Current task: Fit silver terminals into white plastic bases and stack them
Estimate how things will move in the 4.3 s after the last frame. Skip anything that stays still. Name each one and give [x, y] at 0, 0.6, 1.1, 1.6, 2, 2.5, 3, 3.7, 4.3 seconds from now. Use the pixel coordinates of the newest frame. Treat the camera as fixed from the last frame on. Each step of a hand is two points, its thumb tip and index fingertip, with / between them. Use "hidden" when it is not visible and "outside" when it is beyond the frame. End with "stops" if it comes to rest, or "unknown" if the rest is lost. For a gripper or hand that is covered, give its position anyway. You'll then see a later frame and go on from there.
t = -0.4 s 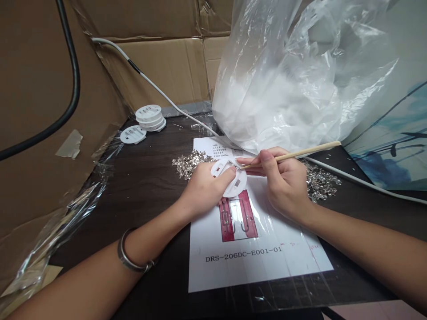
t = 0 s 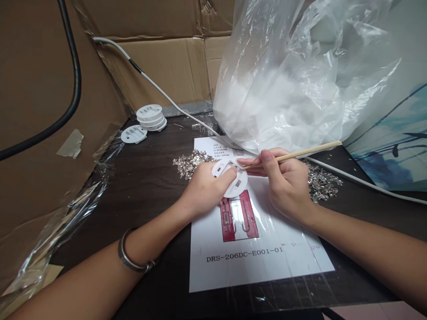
wooden chopstick: [291, 156] [289, 154] [286, 153] [285, 153] [284, 156] [290, 159] [287, 163] [285, 163] [293, 158]
right hand: [262, 152]/[249, 164] [260, 151]/[249, 165] [260, 149]/[251, 164] [256, 150]/[248, 165] [249, 158]/[240, 168] [256, 158]/[243, 168] [249, 161]/[241, 169] [250, 163]/[240, 169] [260, 154]/[247, 167]

